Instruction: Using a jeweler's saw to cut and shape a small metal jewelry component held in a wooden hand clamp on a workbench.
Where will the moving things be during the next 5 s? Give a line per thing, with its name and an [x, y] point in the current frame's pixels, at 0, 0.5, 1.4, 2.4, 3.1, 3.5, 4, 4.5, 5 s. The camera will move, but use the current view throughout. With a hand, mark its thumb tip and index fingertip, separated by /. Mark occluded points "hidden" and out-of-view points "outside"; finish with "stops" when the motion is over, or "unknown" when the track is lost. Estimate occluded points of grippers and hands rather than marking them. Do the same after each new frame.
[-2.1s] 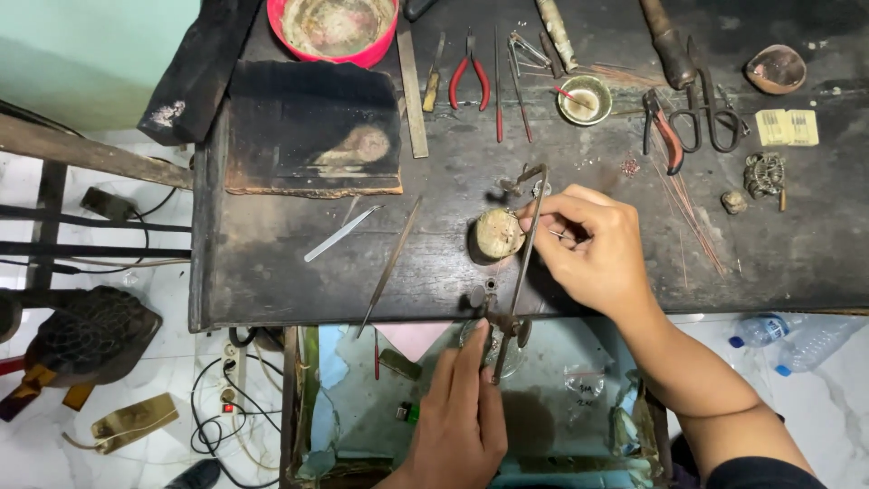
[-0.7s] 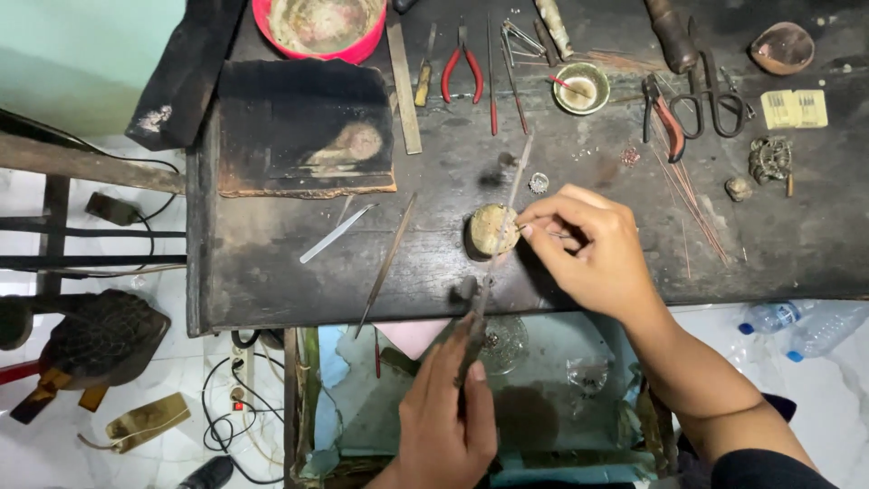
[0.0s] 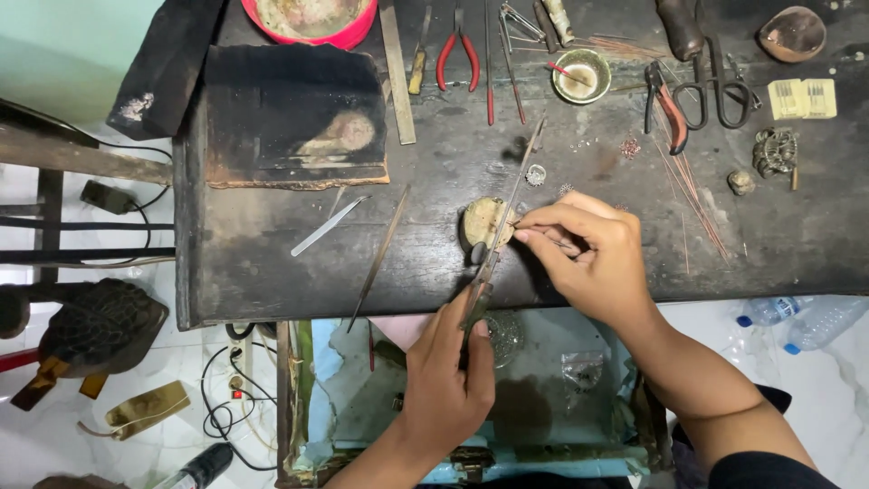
jeweler's saw: [497, 238] [505, 231] [506, 235] [500, 250] [500, 255] [505, 229] [501, 259] [495, 256] [496, 246]
left hand: [485, 328]/[482, 283] [486, 326]/[482, 284] [490, 327]/[486, 279] [484, 342]/[482, 293] [487, 351]/[481, 297] [492, 317]/[489, 266] [482, 347]/[479, 298] [483, 350]/[481, 298] [488, 333]/[485, 287]

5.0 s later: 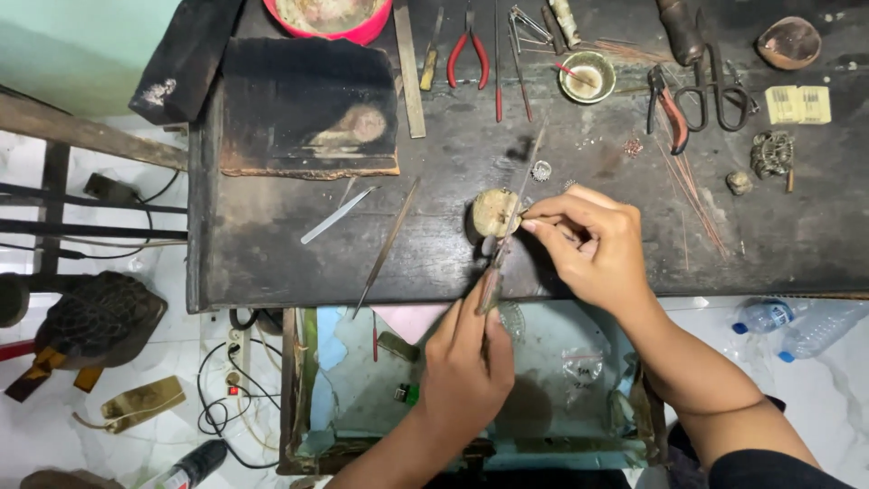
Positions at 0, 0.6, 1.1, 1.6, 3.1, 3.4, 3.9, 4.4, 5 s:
jeweler's saw: [505, 234] [498, 264] [459, 258] [322, 231] [514, 257] [512, 248] [502, 233] [518, 224] [516, 222]
small metal wire piece: [528, 217] [529, 217] [553, 207] [521, 259] [529, 202] [529, 201] [528, 214] stops
left hand: [496, 318]/[494, 274] [483, 349]/[477, 310] [446, 339]/[452, 304] [380, 322]/[364, 291] [492, 359]/[479, 304] [495, 351]/[484, 294] [479, 339]/[477, 291] [488, 320]/[488, 271] [492, 318]/[492, 270]
right hand: [526, 218]/[527, 222] [528, 217]/[528, 218] [552, 206]/[545, 205] [531, 255]/[525, 260] [537, 200]/[522, 203] [535, 198]/[519, 201] [535, 215]/[526, 213] stops

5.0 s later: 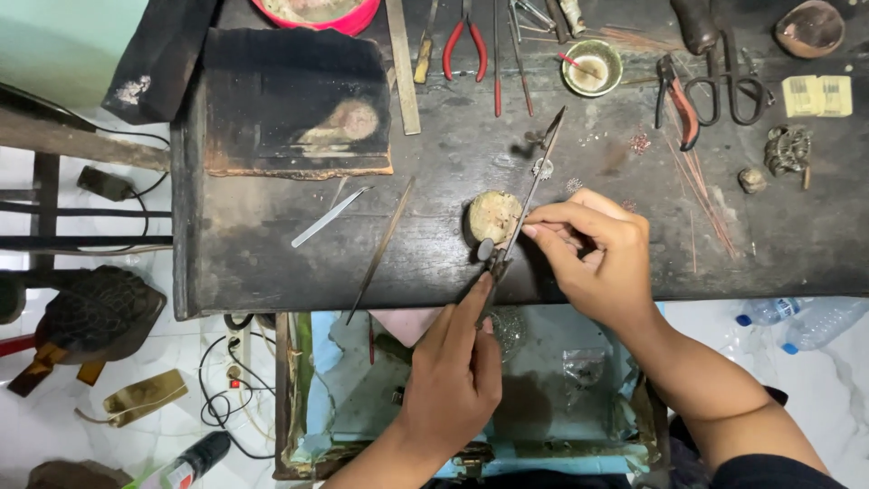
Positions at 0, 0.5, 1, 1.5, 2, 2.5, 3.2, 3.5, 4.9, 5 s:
jeweler's saw: [516, 227] [505, 255] [519, 222] [506, 252] [513, 231] [515, 220] [515, 226] [505, 237] [398, 254] [392, 251]
left hand: [490, 327]/[490, 278] [483, 366]/[475, 314] [497, 318]/[495, 270] [485, 351]/[483, 301] [492, 327]/[491, 278] [496, 310]/[493, 263] [493, 327]/[490, 276] [490, 336]/[488, 285] [411, 340]/[404, 307] [411, 339]/[400, 305]
right hand: [529, 223]/[529, 223] [530, 222]/[527, 226] [530, 223]/[526, 228] [529, 225]/[527, 226] [530, 224]/[527, 228] [529, 224]/[526, 226] [529, 222]/[526, 225] [528, 222]/[525, 223] [545, 210]/[543, 204] [545, 211]/[541, 203]

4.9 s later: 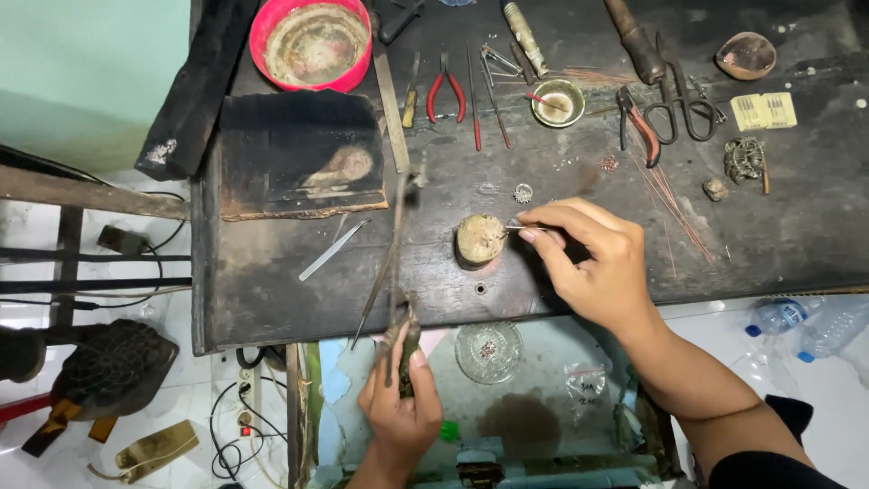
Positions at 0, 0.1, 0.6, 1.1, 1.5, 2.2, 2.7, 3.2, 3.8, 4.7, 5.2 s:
jeweler's saw: [399, 277] [393, 275] [403, 275] [397, 277] [403, 272] [502, 286] [499, 272] [500, 265] [492, 253] [504, 244] [504, 246]
small metal wire piece: [524, 228] [522, 228] [488, 233] [475, 340] [481, 323] [514, 228] [511, 225] [510, 224] [515, 235] stops
left hand: [416, 357]/[407, 326] [416, 356]/[404, 325] [420, 358]/[409, 326] [415, 359]/[405, 326] [409, 348]/[416, 327] [485, 386]/[478, 338] [487, 372]/[475, 322] [489, 364]/[474, 311] [473, 358]/[468, 313] [487, 334]/[484, 289] [488, 333]/[485, 290]
right hand: [526, 226]/[524, 221] [526, 227]/[521, 220] [494, 230]/[490, 232] [486, 335]/[477, 335] [490, 318]/[478, 322] [512, 221]/[507, 221] [519, 224]/[508, 230] [518, 225]/[506, 229] [520, 237]/[514, 238] stops

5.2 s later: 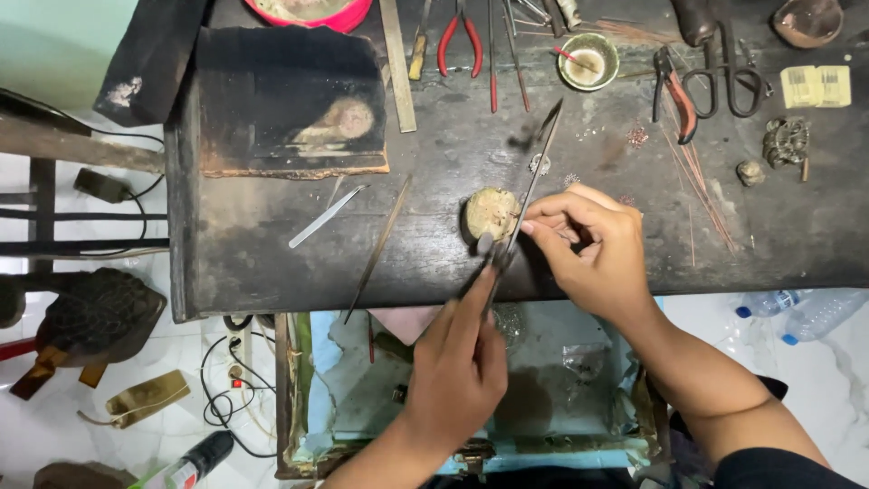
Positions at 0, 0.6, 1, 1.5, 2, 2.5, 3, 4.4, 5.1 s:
jeweler's saw: [516, 225] [505, 251] [518, 218] [505, 245] [507, 232] [515, 212] [511, 239] [500, 253] [385, 237]
small metal wire piece: [528, 219] [527, 221] [527, 219] [527, 218] [526, 216] [528, 219] [529, 220] [525, 216] [553, 209]
left hand: [492, 319]/[492, 273] [483, 338]/[483, 292] [492, 312]/[491, 268] [485, 340]/[484, 292] [490, 332]/[487, 280] [498, 307]/[494, 255] [490, 334]/[488, 280] [483, 349]/[480, 304] [405, 326]/[396, 292]
right hand: [527, 219]/[527, 223] [526, 218]/[527, 224] [526, 218]/[527, 225] [526, 218]/[527, 223] [526, 216]/[527, 223] [528, 217]/[528, 222] [528, 220]/[527, 227] [526, 216]/[525, 221] [550, 210]/[550, 204]

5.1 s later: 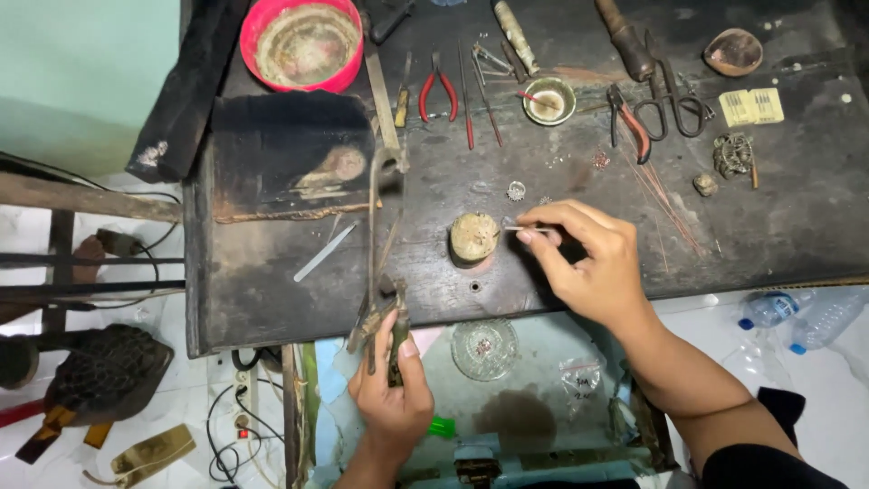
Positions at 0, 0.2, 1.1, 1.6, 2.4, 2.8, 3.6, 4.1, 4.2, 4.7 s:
jeweler's saw: [380, 266] [369, 268] [358, 261] [367, 257] [494, 285] [490, 278] [489, 272] [490, 269] [492, 264] [472, 253]
small metal wire piece: [525, 228] [526, 231] [551, 250] [500, 332] [498, 220] [500, 221] [498, 220] [498, 220] [499, 220] [505, 238]
left hand: [403, 347]/[393, 316] [399, 352]/[390, 321] [397, 355]/[384, 322] [396, 361]/[390, 333] [473, 383]/[467, 335] [474, 369]/[470, 320] [479, 366]/[474, 311] [481, 367]/[470, 312] [488, 360]/[471, 307] [460, 349]/[459, 309]
right hand: [522, 229]/[522, 224] [523, 232]/[518, 228] [556, 249]/[550, 248] [502, 327]/[494, 335] [502, 221]/[494, 221] [508, 222]/[492, 220] [506, 221]/[494, 222] [505, 222]/[491, 221] [503, 222]/[493, 223] [510, 239]/[504, 239]

